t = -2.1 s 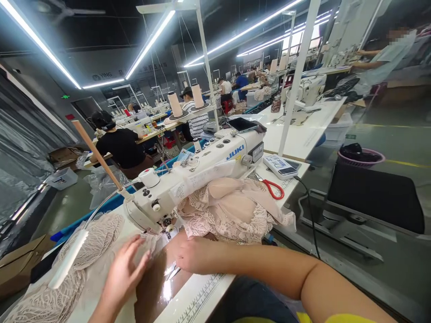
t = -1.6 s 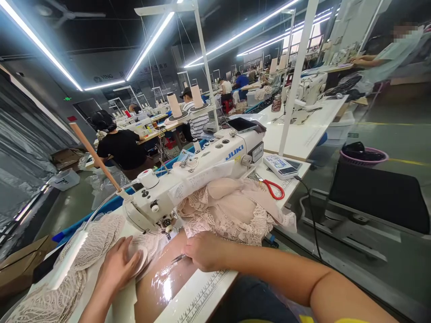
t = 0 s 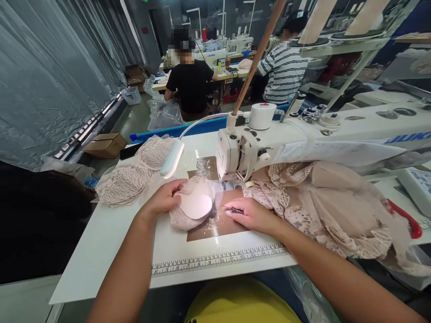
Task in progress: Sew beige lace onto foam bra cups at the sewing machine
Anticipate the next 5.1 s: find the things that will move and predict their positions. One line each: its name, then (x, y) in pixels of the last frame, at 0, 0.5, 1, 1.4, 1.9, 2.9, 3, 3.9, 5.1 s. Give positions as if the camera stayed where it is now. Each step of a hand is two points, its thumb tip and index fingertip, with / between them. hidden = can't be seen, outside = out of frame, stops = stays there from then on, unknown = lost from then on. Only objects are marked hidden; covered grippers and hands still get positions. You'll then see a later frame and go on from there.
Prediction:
foam bra cup with beige lace: (193, 205) (188, 211) (195, 234) (217, 245) (219, 240) (219, 243) (219, 243) (225, 243) (226, 251)
left hand: (182, 199)/(188, 182) (176, 205)/(186, 191) (188, 210)/(198, 196) (213, 220)/(217, 199) (219, 214)/(218, 211) (223, 215)/(214, 222) (223, 215)/(212, 223) (212, 224)/(217, 217) (222, 219)/(222, 226)
right hand: (227, 212)/(228, 219) (225, 211)/(216, 204) (224, 208)/(218, 201) (219, 213)/(222, 218) (223, 211)/(224, 216) (223, 213)/(220, 212) (223, 212)/(220, 213) (225, 214)/(225, 217) (224, 217)/(218, 215)

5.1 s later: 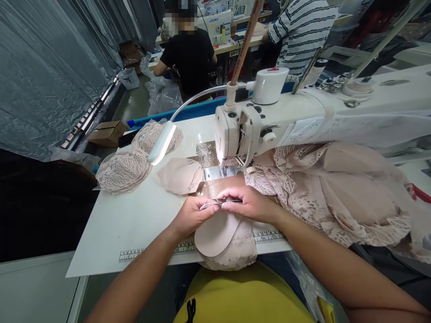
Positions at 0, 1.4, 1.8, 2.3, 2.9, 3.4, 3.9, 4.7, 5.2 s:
small metal thread snips: (229, 200) (236, 188) (221, 192) (220, 190) (220, 195) (215, 193) (213, 194) (215, 188) (217, 188)
foam bra cup with beige lace: (224, 237) (241, 235) (239, 237) (237, 235) (239, 235) (238, 234) (238, 236) (244, 243) (241, 242)
foam bra cup with beige lace: (182, 176) (191, 206) (188, 216) (191, 225) (193, 225) (193, 225) (195, 228) (185, 220) (194, 224)
left hand: (220, 206)/(221, 213) (203, 184)/(204, 186) (192, 192)/(196, 180) (209, 201)/(208, 202) (211, 198)/(210, 202) (212, 198)/(207, 205) (214, 201)/(203, 207) (195, 193)/(192, 197) (207, 198)/(207, 201)
right hand: (222, 205)/(217, 202) (225, 197)/(220, 186) (212, 197)/(217, 200) (211, 197)/(207, 191) (215, 198)/(210, 194) (214, 195)/(211, 195) (211, 196)/(210, 197) (210, 194)/(211, 199) (213, 192)/(210, 190)

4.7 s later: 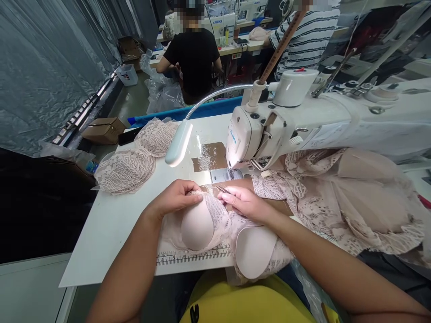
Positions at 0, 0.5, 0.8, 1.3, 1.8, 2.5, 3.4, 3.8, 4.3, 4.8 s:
small metal thread snips: (225, 191) (227, 191) (226, 194) (223, 197) (246, 198) (225, 204) (232, 204) (243, 201) (248, 204) (287, 235)
foam bra cup with beige lace: (258, 250) (257, 249) (257, 248) (257, 248) (255, 248) (256, 255) (255, 254) (260, 253) (263, 258) (263, 251)
foam bra cup with beige lace: (197, 225) (208, 231) (208, 230) (210, 234) (205, 233) (208, 242) (209, 241) (214, 231) (216, 236) (216, 230)
left hand: (205, 196)/(201, 200) (218, 202)/(216, 204) (219, 200)/(220, 203) (223, 203)/(219, 211) (208, 185)/(215, 205) (223, 210)/(211, 217) (219, 198)/(221, 213) (201, 181)/(221, 203) (198, 183)/(223, 207) (210, 220)/(209, 219)
right hand: (220, 197)/(220, 203) (224, 196)/(219, 193) (227, 197)/(222, 194) (224, 198)/(220, 200) (241, 202)/(239, 198) (224, 207)/(221, 204) (222, 207)/(219, 199) (232, 202)/(233, 206) (237, 206)/(239, 209) (275, 239)/(278, 235)

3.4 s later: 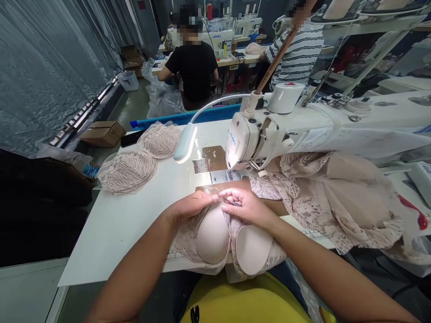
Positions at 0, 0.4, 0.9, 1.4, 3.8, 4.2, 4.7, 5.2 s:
small metal thread snips: (232, 202) (243, 199) (248, 201) (285, 231) (265, 238) (236, 201) (219, 206) (202, 222)
foam bra cup with beige lace: (211, 237) (215, 228) (217, 232) (217, 227) hidden hidden hidden hidden
beige lace cup panel: hidden hidden hidden hidden (296, 286) (234, 266) (201, 254) (201, 264)
beige mesh piece with pad: hidden hidden hidden hidden (210, 267) (189, 262) (155, 214) (169, 223)
left hand: (220, 195)/(222, 210) (204, 180)/(222, 202) (201, 181)/(224, 205) (211, 218)/(211, 217) (262, 299)/(262, 297) (186, 244)/(192, 234) (184, 228)/(186, 198) (195, 248)/(202, 203)
right hand: (223, 205)/(220, 198) (233, 201)/(233, 204) (237, 204)/(239, 208) (273, 236)/(275, 233) (259, 248)/(258, 242) (235, 204)/(228, 209) (222, 218)/(207, 212) (202, 222)/(197, 226)

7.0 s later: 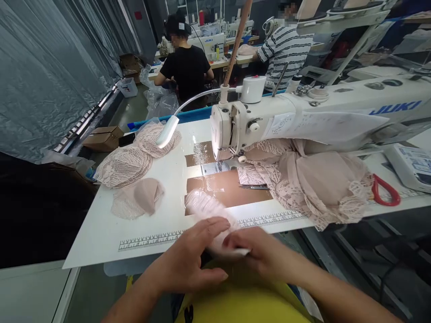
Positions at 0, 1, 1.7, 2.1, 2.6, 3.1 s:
beige lace cup panel: (212, 220) (224, 255) (216, 218) (214, 207) (214, 223) (216, 221)
left hand: (222, 276)/(230, 228) (213, 257)/(220, 259) (161, 221)/(206, 210) (221, 233)/(219, 229) (213, 221)/(215, 201) (213, 208)/(216, 206)
right hand: (244, 226)/(237, 212) (225, 246)/(220, 232) (236, 210)/(232, 218) (235, 195)/(239, 202) (216, 213)/(219, 217) (218, 203)/(224, 209)

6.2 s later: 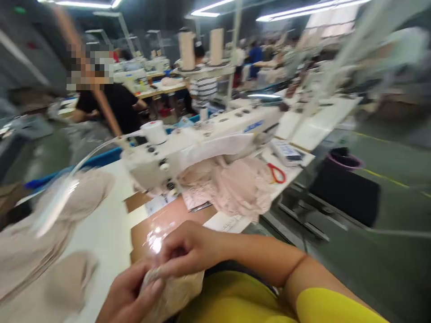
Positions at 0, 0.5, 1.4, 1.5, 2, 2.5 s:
beige lace cup panel: (174, 292) (160, 277) (148, 227) (153, 228) (149, 223) (148, 221)
right hand: (158, 281)/(167, 274) (156, 249)/(165, 250) (177, 215)/(175, 217) (176, 216)/(175, 217) (175, 208)/(168, 208) (176, 209)/(169, 209)

